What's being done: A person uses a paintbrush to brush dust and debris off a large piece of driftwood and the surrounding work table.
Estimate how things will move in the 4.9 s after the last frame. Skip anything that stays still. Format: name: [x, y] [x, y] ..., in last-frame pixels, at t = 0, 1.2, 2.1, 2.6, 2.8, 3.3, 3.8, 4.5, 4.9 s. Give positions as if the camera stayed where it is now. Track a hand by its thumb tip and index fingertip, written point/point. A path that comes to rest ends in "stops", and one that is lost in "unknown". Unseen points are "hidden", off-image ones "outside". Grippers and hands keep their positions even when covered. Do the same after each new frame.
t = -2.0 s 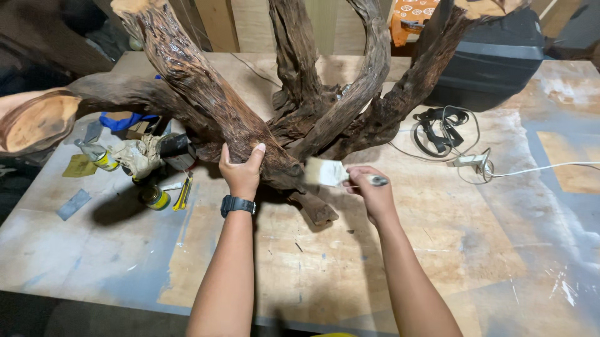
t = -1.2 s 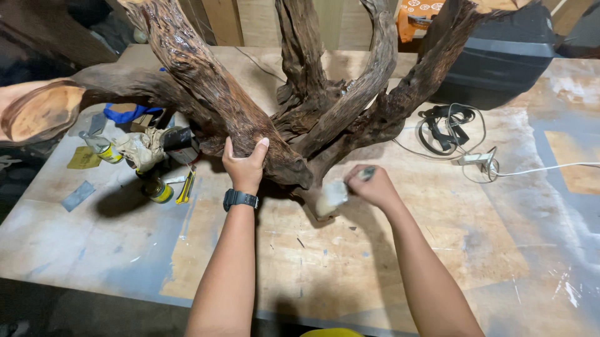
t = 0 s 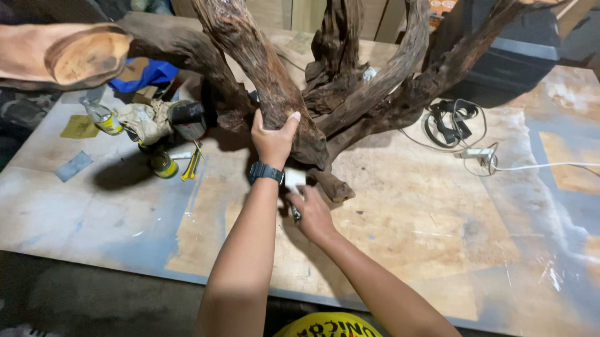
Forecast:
white paintbrush: [295, 187] [366, 198] [367, 164] [434, 132] [400, 158] [425, 142] [458, 105] [515, 52] [437, 106]
large branching driftwood: [319, 108] [332, 109] [332, 111] [333, 111] [333, 109] [339, 107] stops
left hand: [295, 118]/[276, 113] [326, 196]/[324, 185] [357, 192]/[357, 195] stops
right hand: [294, 211]/[289, 202] [382, 199]/[379, 200] [360, 175]/[362, 166] [424, 148]/[428, 141] [404, 162]/[402, 158] [420, 155]/[425, 146] [454, 124]/[455, 114] [509, 75]/[510, 64] [449, 98]/[449, 94]

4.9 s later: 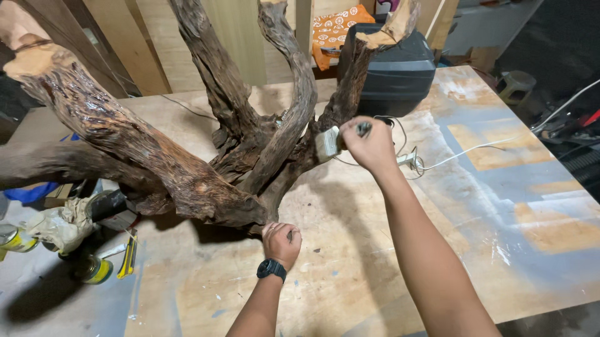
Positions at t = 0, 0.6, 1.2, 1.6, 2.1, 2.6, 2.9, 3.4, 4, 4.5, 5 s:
white paintbrush: [336, 139] [320, 114] [345, 161] [316, 191] [325, 182] [285, 197] [280, 204] [281, 208] [322, 185] [322, 190] [360, 171]
right hand: [342, 131]/[342, 127] [334, 114]/[328, 108] [350, 184]/[347, 177] [317, 197]/[314, 193] [331, 198]/[328, 189] [292, 209]/[285, 202] [285, 204]/[282, 203] [288, 219]/[281, 215] [335, 198]/[333, 193] [339, 199]/[331, 195] [376, 185]/[369, 176]

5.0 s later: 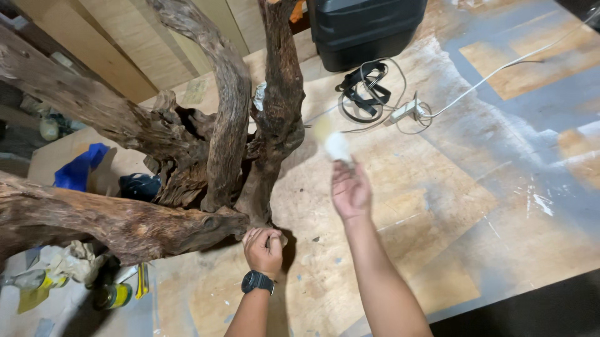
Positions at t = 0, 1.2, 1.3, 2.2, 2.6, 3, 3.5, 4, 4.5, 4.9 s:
white paintbrush: [337, 148] [327, 127] [349, 83] [334, 58] [325, 47] [308, 120] [316, 235] [259, 164] [281, 141] [277, 175]
large branching driftwood: [216, 168] [219, 165] [216, 166] [221, 161] [222, 160] [220, 159] [216, 167] [169, 197] [175, 182] [170, 182]
left hand: [274, 238]/[282, 240] [276, 236]/[282, 239] [277, 235]/[282, 238] [280, 235]/[287, 235] [279, 233]/[286, 237] [278, 233]/[285, 243] [286, 229]/[284, 229] [170, 241]/[137, 247] [132, 208]/[83, 218] [113, 194]/[79, 196]
right hand: [359, 161]/[350, 151] [351, 132]/[345, 129] [382, 99]/[373, 94] [373, 69]/[367, 65] [356, 61]/[351, 54] [329, 122]/[326, 133] [334, 226]/[331, 229] [246, 167]/[241, 162] [232, 152]/[223, 140] [225, 171]/[210, 152]

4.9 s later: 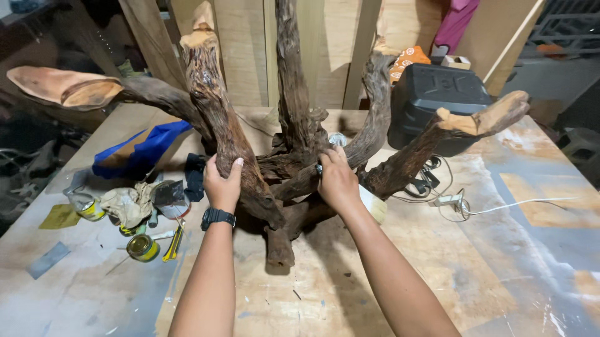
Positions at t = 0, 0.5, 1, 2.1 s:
white paintbrush: [366, 198] [371, 275] [417, 219] [420, 176]
large branching driftwood: [291, 168] [301, 174] [308, 175] [310, 166]
left hand: [242, 159]/[217, 150] [241, 159]/[218, 150] [239, 156]/[216, 149] [254, 162]/[231, 165]
right hand: [327, 180]/[321, 161] [368, 233]/[363, 233] [422, 178]/[427, 166] [412, 126]/[420, 118]

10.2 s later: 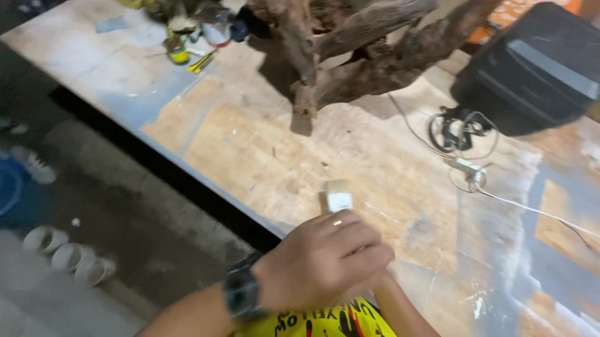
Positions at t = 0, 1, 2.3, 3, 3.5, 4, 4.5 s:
white paintbrush: [339, 201] [330, 191] [320, 164] [381, 110] [327, 123] [318, 137] [295, 153]
large branching driftwood: [336, 42] [336, 42] [342, 34] [341, 40] [346, 30] [345, 35] [340, 38]
left hand: [384, 244]/[382, 248] [319, 177]/[321, 180] [328, 113]/[329, 117] [324, 114]/[326, 120] [326, 109]/[328, 116] [324, 107]/[326, 113] [314, 103]/[319, 101]
right hand: [356, 222]/[357, 239] [330, 208]/[331, 193] [317, 183]/[320, 179] [379, 115]/[385, 111] [320, 128]/[320, 124] [314, 138]/[313, 133] [296, 157]/[293, 150]

